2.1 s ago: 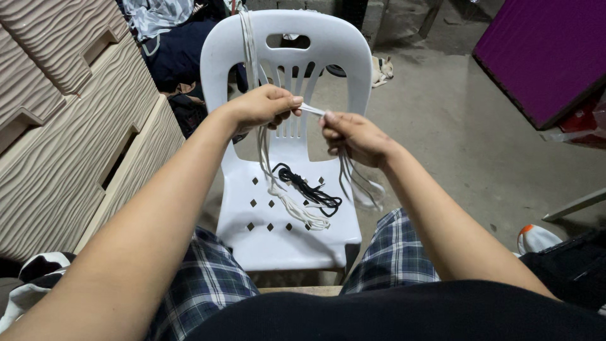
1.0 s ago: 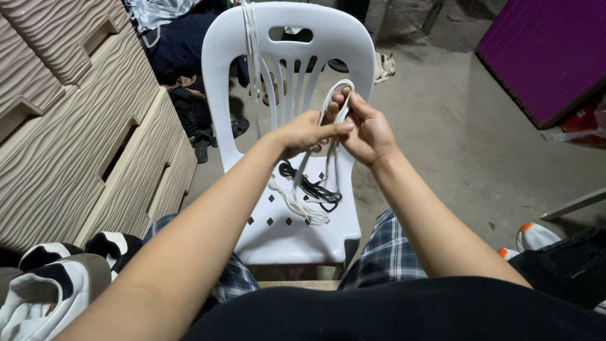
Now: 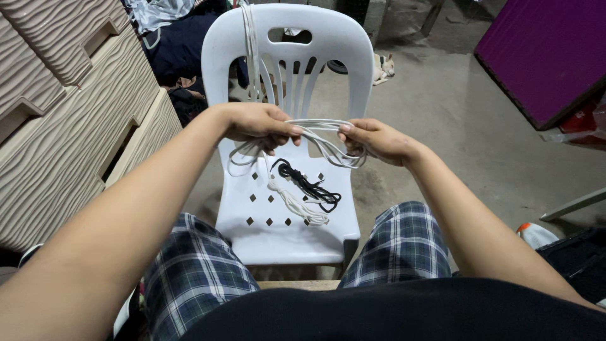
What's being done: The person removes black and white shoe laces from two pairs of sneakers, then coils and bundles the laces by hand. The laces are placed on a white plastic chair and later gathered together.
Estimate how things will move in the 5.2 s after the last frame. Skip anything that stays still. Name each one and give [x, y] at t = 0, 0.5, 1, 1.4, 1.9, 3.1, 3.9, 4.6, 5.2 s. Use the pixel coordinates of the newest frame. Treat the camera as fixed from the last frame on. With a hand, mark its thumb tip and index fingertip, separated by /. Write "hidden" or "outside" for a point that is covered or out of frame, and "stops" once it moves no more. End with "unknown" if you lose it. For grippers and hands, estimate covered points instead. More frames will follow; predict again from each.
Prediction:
white shoelace bundle: [308, 128] [305, 123] [330, 104] [335, 125] [333, 115] [324, 118] [328, 109] [321, 122] [316, 127]
left hand: [301, 132]/[296, 148] [309, 130]/[304, 143] [292, 128]/[299, 137] [332, 130]/[340, 130] [330, 94]/[333, 98] [314, 99]/[320, 101] [312, 115]/[304, 111] [319, 131]/[313, 123] [313, 128]/[306, 125]
right hand: [343, 124]/[341, 141] [310, 150]/[306, 144] [362, 94]/[352, 95] [338, 125]/[328, 136] [329, 127]/[327, 128] [324, 122]/[329, 100] [329, 104]/[331, 107] [322, 123]/[320, 119] [320, 127]/[320, 124]

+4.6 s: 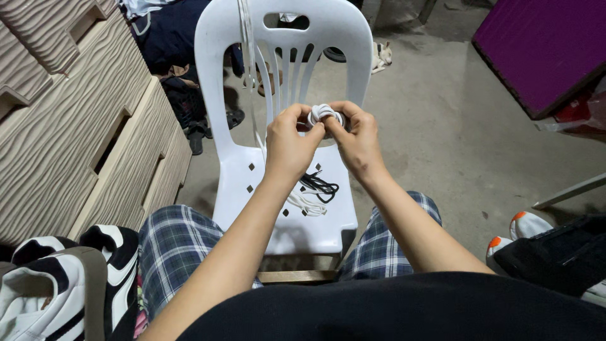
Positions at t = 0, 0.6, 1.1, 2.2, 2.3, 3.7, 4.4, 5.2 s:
white shoelace bundle: [324, 115] [319, 119] [326, 128] [333, 108] [332, 101] [356, 144] [290, 186] [278, 187]
left hand: [322, 123]/[316, 115] [316, 121]/[308, 118] [314, 129]/[308, 115] [325, 101]/[324, 100] [325, 93]/[319, 94] [351, 148]/[348, 166] [268, 160]/[262, 170] [255, 56]/[253, 39]
right hand: [326, 115]/[323, 112] [324, 119]/[323, 116] [331, 127]/[333, 106] [336, 106]/[334, 96] [338, 100]/[330, 88] [351, 97]/[361, 89] [320, 175]/[325, 175] [277, 30]/[273, 21]

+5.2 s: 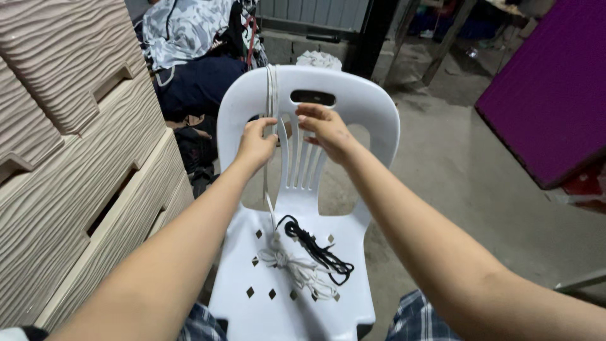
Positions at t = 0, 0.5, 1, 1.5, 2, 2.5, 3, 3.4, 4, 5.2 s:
flat white shoelace bundle: [271, 104] [272, 114] [310, 139] [334, 174] [340, 184] [333, 207] [380, 187] [425, 187] [437, 203] [413, 177]
left hand: [275, 136]/[275, 120] [280, 139]/[274, 125] [314, 169]/[317, 162] [278, 189]/[283, 180] [247, 179]/[252, 171] [328, 205]/[334, 199] [304, 220]/[315, 215] [262, 244]/[271, 238] [269, 233]/[275, 226] [343, 189]/[336, 194]
right hand: [301, 118]/[297, 108] [302, 123]/[298, 116] [311, 123]/[297, 124] [392, 147]/[381, 143] [430, 181]/[420, 173] [346, 215]/[338, 198] [411, 179]/[398, 185] [460, 172]/[448, 178] [464, 184]/[456, 185] [431, 136]/[424, 154]

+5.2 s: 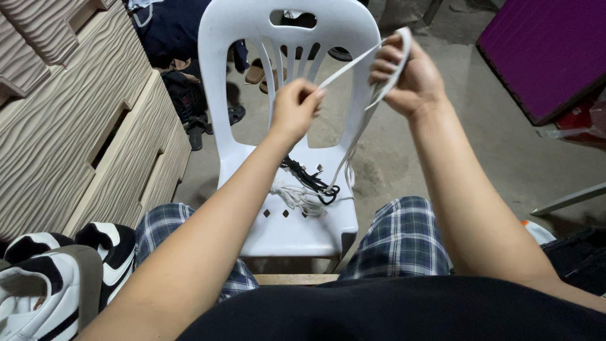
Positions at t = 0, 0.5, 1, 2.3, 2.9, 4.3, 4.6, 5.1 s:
flat white shoelace bundle: [388, 76] [394, 60] [393, 86] [337, 99] [318, 94] [321, 66] [332, 45] [316, 29]
left hand: [323, 94]/[317, 100] [341, 183]/[342, 173] [332, 169]/[332, 173] [276, 109]/[283, 109] [309, 92]/[315, 78] [295, 74]/[300, 72] [327, 43]/[335, 61] [239, 43]/[250, 54]
right hand: [406, 27]/[397, 44] outside/[438, 4] [447, 8]/[449, 14] [347, 94]/[345, 104] [332, 91]/[317, 102] [327, 56]/[325, 70] [346, 33]/[335, 52] [380, 20]/[365, 39]

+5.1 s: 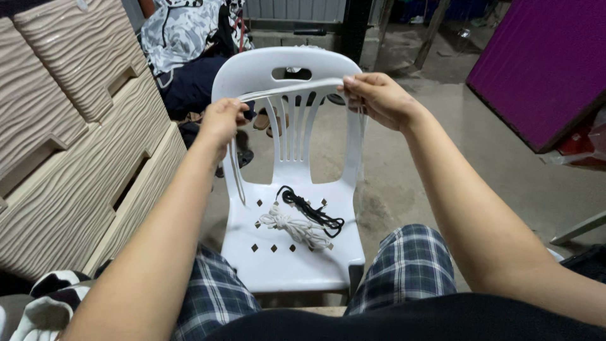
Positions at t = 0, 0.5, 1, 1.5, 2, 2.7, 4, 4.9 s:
flat white shoelace bundle: [298, 87] [308, 108] [320, 134] [328, 123] [319, 143] [287, 172] [325, 152] [303, 172]
left hand: [238, 103]/[247, 110] [315, 121]/[324, 112] [318, 137]/[331, 134] [300, 133]/[304, 145] [279, 146]/[279, 155] [301, 153]/[306, 161] [303, 167]/[302, 183] [295, 151]/[282, 174]
right hand: [346, 77]/[338, 92] [316, 87]/[308, 98] [322, 98]/[314, 111] [376, 81]/[370, 94] [372, 120]/[371, 129] [323, 166]/[316, 163] [370, 121]/[366, 133] [314, 192]/[305, 203]

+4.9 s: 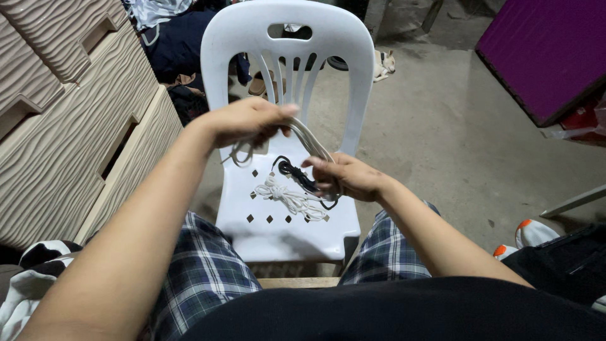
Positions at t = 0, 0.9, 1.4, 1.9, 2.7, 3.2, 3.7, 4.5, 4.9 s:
flat white shoelace bundle: [303, 135] [332, 115] [316, 121] [327, 109] [322, 111] [330, 158] [322, 157] [321, 141] [317, 142]
left hand: [295, 111]/[280, 136] [319, 133]/[325, 125] [316, 96]/[317, 98] [312, 127]/[314, 113] [310, 107]/[309, 88] [321, 151]/[346, 135] [310, 156]/[315, 153] [320, 149]/[306, 138] [308, 144]/[304, 139]
right hand: [314, 158]/[304, 169] [338, 124]/[327, 110] [315, 133]/[306, 135] [331, 119]/[319, 118] [332, 102]/[318, 111] [329, 143]/[319, 157] [327, 163]/[319, 169] [329, 139]/[329, 136] [321, 140]/[315, 136]

